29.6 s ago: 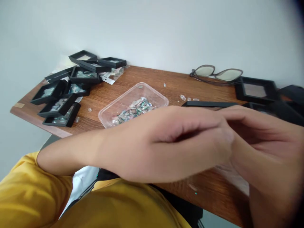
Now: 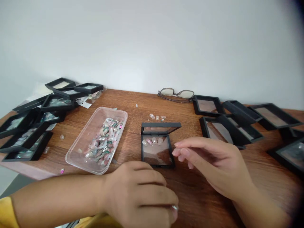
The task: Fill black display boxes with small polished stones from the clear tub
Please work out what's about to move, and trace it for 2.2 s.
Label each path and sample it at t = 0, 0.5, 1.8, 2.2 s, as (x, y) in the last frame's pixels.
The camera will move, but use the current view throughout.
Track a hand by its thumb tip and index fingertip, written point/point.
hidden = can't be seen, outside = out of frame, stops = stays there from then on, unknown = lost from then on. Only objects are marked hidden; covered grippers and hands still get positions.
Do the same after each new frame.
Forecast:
small polished pink stone (nail-shaped): (176, 153) (175, 148) (164, 143) (164, 143)
left hand: (178, 221)/(169, 216) (169, 193)/(170, 190) (167, 196)/(160, 196) (155, 164)/(151, 171)
right hand: (180, 149)/(172, 147) (179, 146)/(173, 146) (169, 144)/(164, 141) (169, 147)/(164, 143)

